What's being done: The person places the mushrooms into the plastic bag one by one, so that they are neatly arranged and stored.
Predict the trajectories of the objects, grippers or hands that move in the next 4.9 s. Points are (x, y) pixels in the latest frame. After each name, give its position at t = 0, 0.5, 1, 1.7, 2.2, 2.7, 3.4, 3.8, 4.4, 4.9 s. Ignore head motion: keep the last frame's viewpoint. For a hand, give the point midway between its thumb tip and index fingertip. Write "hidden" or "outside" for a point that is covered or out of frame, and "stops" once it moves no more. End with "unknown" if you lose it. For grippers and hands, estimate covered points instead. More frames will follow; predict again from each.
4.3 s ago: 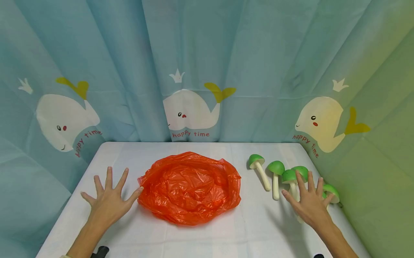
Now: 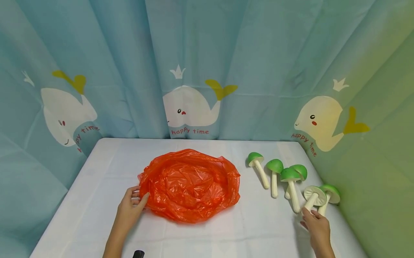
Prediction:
green-capped toy mushroom: (312, 201) (314, 197) (311, 189) (273, 176) (249, 172) (224, 178) (187, 180) (180, 183) (165, 178) (157, 177)
right hand: (306, 211) (315, 207) (309, 204) (274, 197) (251, 198) (222, 203) (188, 201) (181, 201) (164, 197) (154, 197)

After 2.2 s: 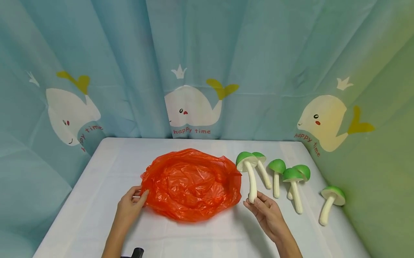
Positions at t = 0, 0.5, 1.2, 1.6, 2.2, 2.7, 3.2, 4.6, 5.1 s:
green-capped toy mushroom: (250, 171) (224, 177) (188, 180) (181, 182) (166, 177) (159, 177) (158, 177) (158, 182) (158, 182)
right hand: (251, 198) (223, 203) (189, 201) (182, 200) (165, 196) (156, 196) (154, 200) (165, 194) (181, 189)

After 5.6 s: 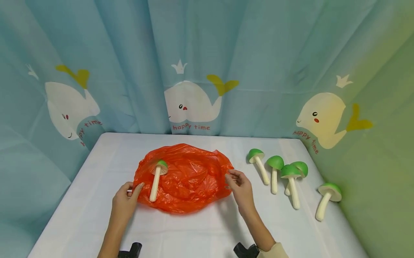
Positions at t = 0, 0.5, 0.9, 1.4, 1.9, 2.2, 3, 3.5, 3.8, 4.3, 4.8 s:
green-capped toy mushroom: (292, 183) (292, 183) (292, 183) (292, 183) (292, 183) (292, 183) (297, 180) (290, 174) (278, 172) (271, 167) (250, 166)
right hand: (227, 175) (274, 182) (293, 197) (300, 203) (297, 206) (297, 207) (295, 201) (290, 193) (286, 189) (276, 189) (258, 190)

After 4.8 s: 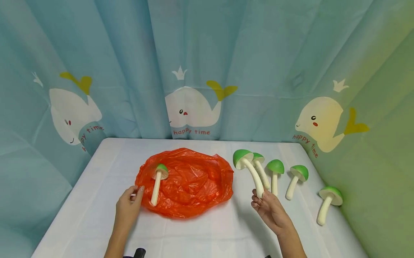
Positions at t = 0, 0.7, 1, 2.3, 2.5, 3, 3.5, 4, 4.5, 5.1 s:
green-capped toy mushroom: (249, 168) (215, 171) (219, 174) (187, 177) (186, 176) (180, 176) (175, 180) (179, 176) (178, 179) (175, 181)
right hand: (259, 193) (220, 197) (215, 199) (187, 200) (186, 198) (181, 198) (176, 200) (176, 195) (174, 198) (169, 201)

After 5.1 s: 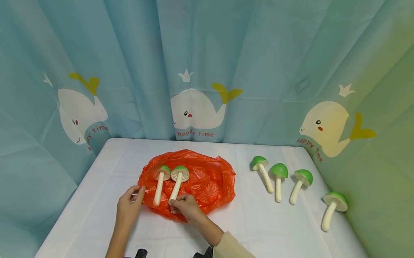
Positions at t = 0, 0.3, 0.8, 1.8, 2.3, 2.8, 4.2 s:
right hand: (171, 202) (170, 206) (170, 208) (186, 191) (211, 183) (226, 184) (270, 186)

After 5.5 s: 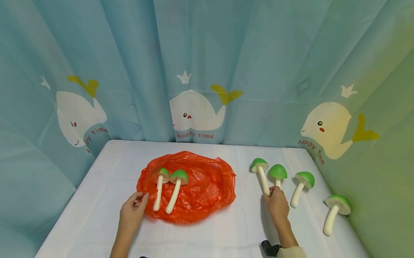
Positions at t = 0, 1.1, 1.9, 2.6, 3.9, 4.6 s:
green-capped toy mushroom: (261, 173) (264, 172) (258, 165) (252, 161) (233, 163) (218, 170)
right hand: (269, 194) (265, 188) (261, 183) (255, 184) (236, 190) (221, 195)

